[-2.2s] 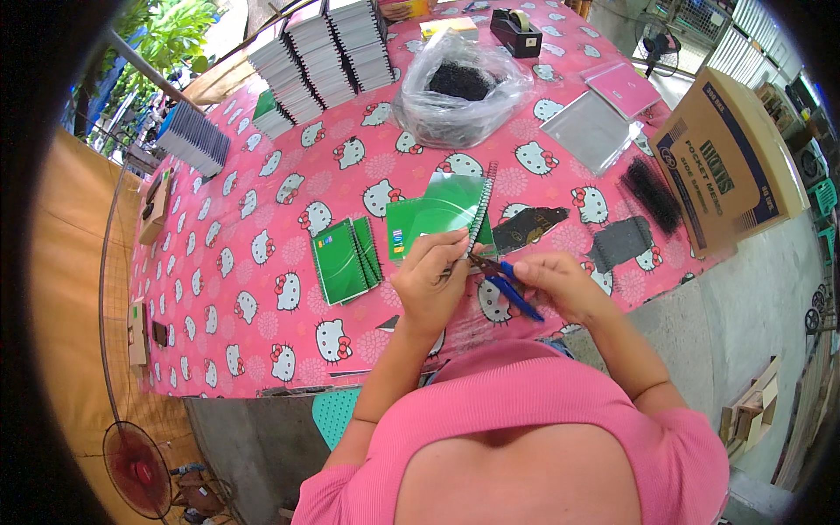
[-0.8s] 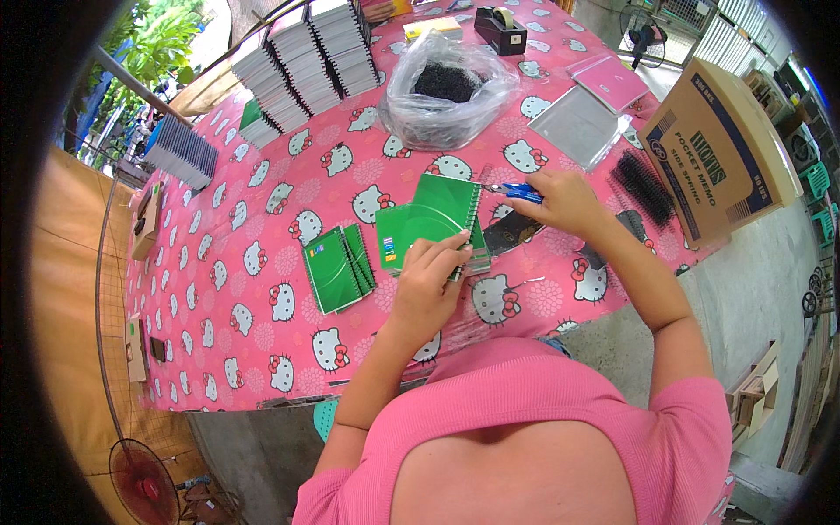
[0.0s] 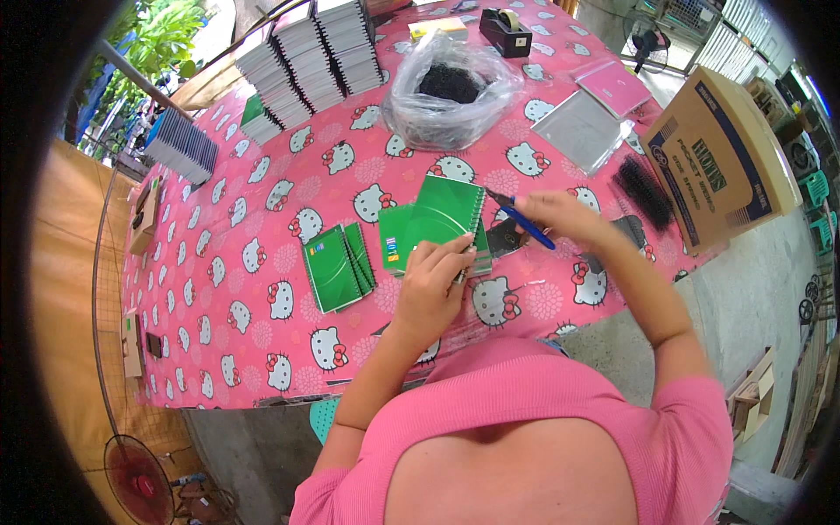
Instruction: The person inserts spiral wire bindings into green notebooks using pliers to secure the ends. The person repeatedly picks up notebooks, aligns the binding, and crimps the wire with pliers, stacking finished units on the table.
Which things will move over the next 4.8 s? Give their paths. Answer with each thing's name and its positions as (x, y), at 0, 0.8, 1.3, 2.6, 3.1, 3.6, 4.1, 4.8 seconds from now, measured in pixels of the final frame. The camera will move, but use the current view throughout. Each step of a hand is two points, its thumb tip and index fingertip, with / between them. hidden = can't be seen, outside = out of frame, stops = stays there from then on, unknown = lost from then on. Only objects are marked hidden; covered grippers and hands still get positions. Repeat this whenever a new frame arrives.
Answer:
blue-handled pliers: (517, 215) (528, 271) (528, 271) (559, 284) (551, 293) stops
green spiral notebook: (445, 218) (317, 271) (330, 266) stops
green spiral notebook: hidden (432, 230) (432, 230) (432, 230) (409, 232) (443, 278) (442, 279) (453, 280)
stack of unbound green notebooks: (425, 241) (425, 241) (425, 241) (425, 241) (414, 252) (441, 294) (459, 310) (459, 310)
left hand: (466, 271)/(470, 253) (265, 229)/(278, 232) (318, 281)/(312, 278) (340, 231)/(337, 215) (364, 247)/(397, 243) (392, 286)/(418, 282) (448, 248)/(444, 240) (457, 285)/(456, 269)
right hand: (517, 207)/(519, 222) (469, 161)/(459, 153) (472, 68)/(476, 47) (534, 234)/(524, 230) (471, 196)/(440, 223) (496, 260)/(489, 271) (560, 235)/(558, 222) (514, 266)/(507, 247)

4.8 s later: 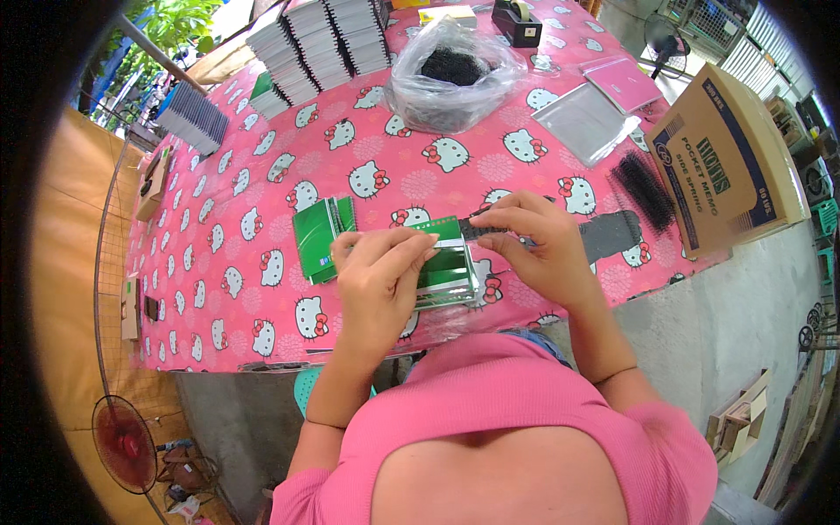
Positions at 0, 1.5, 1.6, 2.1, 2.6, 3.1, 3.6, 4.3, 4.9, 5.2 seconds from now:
blue-handled pliers: (528, 243) (528, 243) (528, 243) (528, 243) (528, 243) (528, 243) (528, 243) (541, 261) (482, 290) (514, 285)
green spiral notebook: (423, 249) (400, 265) (400, 265) (406, 259) (413, 246) (408, 256) (414, 257) (415, 217) (422, 236) (427, 242)
black spiral wire coil: (492, 231) (482, 240) (492, 238) (463, 236) (432, 235) (413, 240) (411, 235) (420, 207) (454, 229) (460, 234)
left hand: (427, 255)/(428, 239) (440, 263)/(428, 242) (443, 258)/(427, 231) (446, 260)/(430, 207) (429, 249)/(397, 166) (393, 258)/(369, 217) (395, 250)/(384, 226) (404, 247)/(377, 241) (437, 273)/(434, 264) (450, 305)/(450, 283)
right hand: (487, 241)/(480, 221) (486, 240)/(500, 214) (494, 262)/(511, 227) (464, 285)/(469, 246) (456, 262)/(452, 229) (432, 271)/(433, 233) (421, 269)/(425, 228) (541, 273)/(560, 246) (486, 310)/(485, 283) (524, 298)/(507, 276)

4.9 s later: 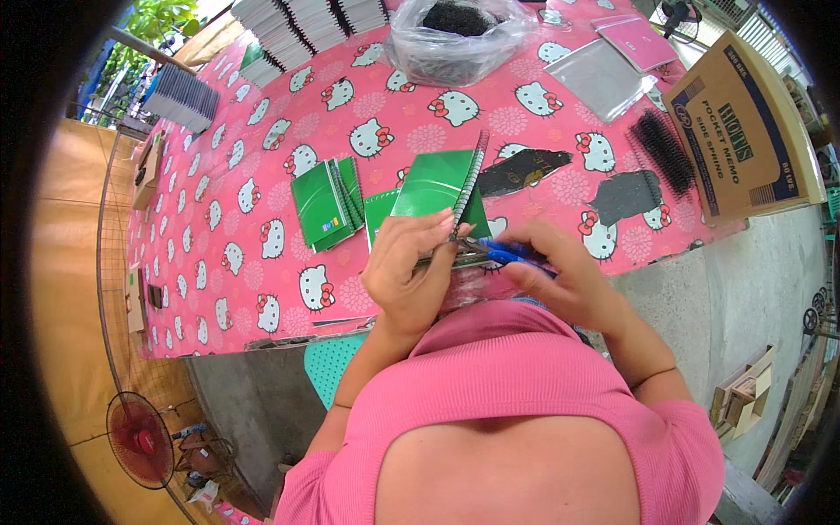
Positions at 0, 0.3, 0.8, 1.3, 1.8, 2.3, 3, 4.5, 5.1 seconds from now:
blue-handled pliers: (503, 253) (535, 246) (521, 164) (522, 169) (526, 166) (539, 231) (549, 232) stops
green spiral notebook: (433, 194) (437, 201) (439, 203) (439, 203) (440, 203) (387, 190) (332, 204) hidden hidden
bunch of green spiral-bound notebooks: (328, 205) (328, 205) (328, 205) (328, 205) (328, 205) (328, 205) (328, 205) (370, 141) (332, 76)
black spiral wire coil: (469, 185) (474, 191) (474, 198) (476, 197) (477, 197) (393, 185) (350, 190) hidden hidden
left hand: (450, 236)/(447, 226) (466, 269)/(465, 246) (477, 276)/(486, 216) (462, 261)/(482, 217) (462, 258)/(483, 215) (367, 198)/(346, 175) (323, 168)/(287, 151) (402, 150)/(358, 130) (366, 92)/(332, 72)
right hand: (507, 275)/(504, 245) (546, 260)/(525, 236) (514, 181)/(519, 146) (517, 188)/(535, 160) (523, 184)/(537, 160) (542, 238)/(546, 207) (481, 27)/(490, 20) (404, 174)/(391, 144) (472, 136)/(467, 89)

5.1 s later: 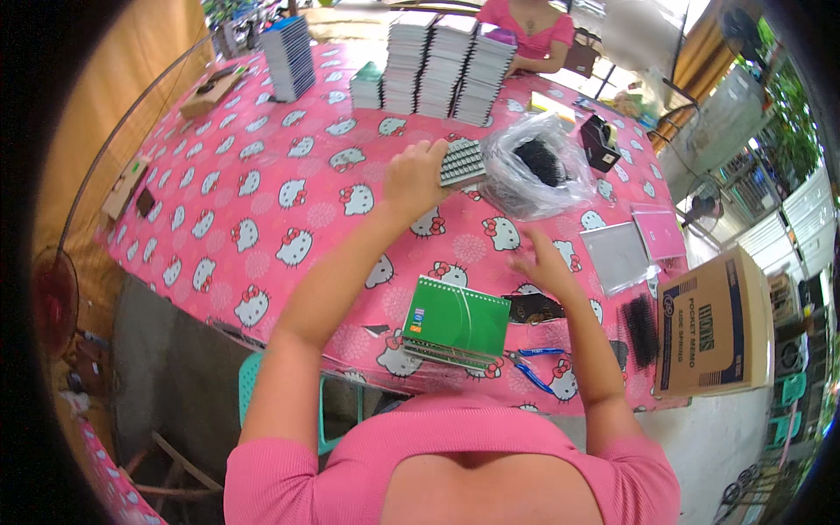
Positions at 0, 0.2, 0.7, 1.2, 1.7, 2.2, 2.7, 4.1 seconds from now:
blue-handled pliers: (530, 364) (527, 354) (588, 199) (559, 144) (552, 146) (566, 151) (563, 146) (527, 275)
bunch of green spiral-bound notebooks: (457, 164) (472, 146) (544, 114) (541, 120) (539, 124) (544, 127) (540, 131) (421, 153)
left hand: (454, 184)/(442, 151) (442, 150)/(449, 135) (499, 109)/(509, 98) (500, 117)/(508, 106) (497, 117)/(506, 107) (507, 124)/(514, 111) (504, 121)/(512, 113) (439, 155)/(428, 133)
right hand: (506, 264)/(521, 225) (517, 361)/(539, 332) (577, 215)/(580, 204) (547, 144)/(554, 148) (536, 144)/(549, 154) (546, 148)/(567, 150) (542, 149)/(559, 155) (446, 133)/(438, 131)

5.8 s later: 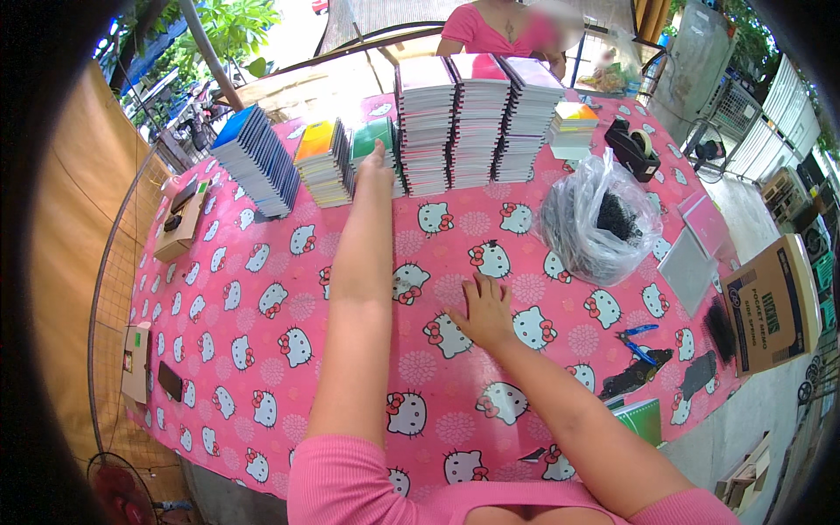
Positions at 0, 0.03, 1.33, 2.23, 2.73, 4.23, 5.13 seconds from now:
green spiral notebook: (638, 421) (638, 421) (638, 421) (618, 430) (667, 439) (660, 441) (658, 445)
left hand: (377, 139)/(379, 155) (379, 138)/(380, 155) (359, 171)/(351, 175) (618, 405)/(615, 389) (646, 421)/(652, 407) (645, 419)/(642, 414) (645, 422)/(646, 414)
right hand: (449, 310)/(468, 281) (450, 310)/(469, 281) (441, 312)/(460, 282) (697, 333)/(701, 323) (677, 408)/(679, 393) (670, 415)/(674, 395) (668, 413)/(673, 408)

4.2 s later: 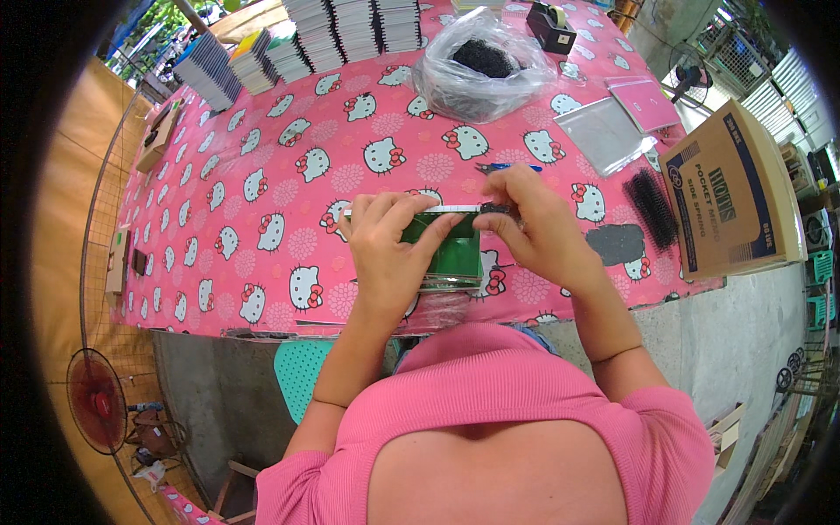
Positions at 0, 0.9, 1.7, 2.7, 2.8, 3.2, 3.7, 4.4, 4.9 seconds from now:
blue-handled pliers: (505, 169) (505, 169) (505, 169) (505, 169) (505, 169) (505, 169) (505, 169) (486, 262) (500, 215)
green spiral notebook: (420, 222) (421, 227) (426, 224) (431, 237) (431, 239) (430, 235) (455, 203) (436, 204) (362, 191)
black spiral wire coil: (501, 209) (501, 213) (485, 208) (429, 215) (428, 217) (417, 222) (452, 196) (449, 200) (340, 175)
left hand: (446, 221)/(430, 205) (449, 227)/(438, 207) (454, 223)/(446, 191) (410, 231)/(393, 203) (410, 234)/(395, 208) (402, 239)/(388, 212) (413, 223)/(393, 209) (431, 252)/(426, 245) (333, 220)/(313, 221)
right hand: (482, 220)/(480, 189) (468, 209)/(477, 204) (485, 237)/(478, 201) (452, 256)/(450, 218) (447, 254)/(447, 218) (433, 262)/(430, 223) (513, 141)/(522, 118) (483, 282)/(483, 239) (501, 232)/(498, 205)

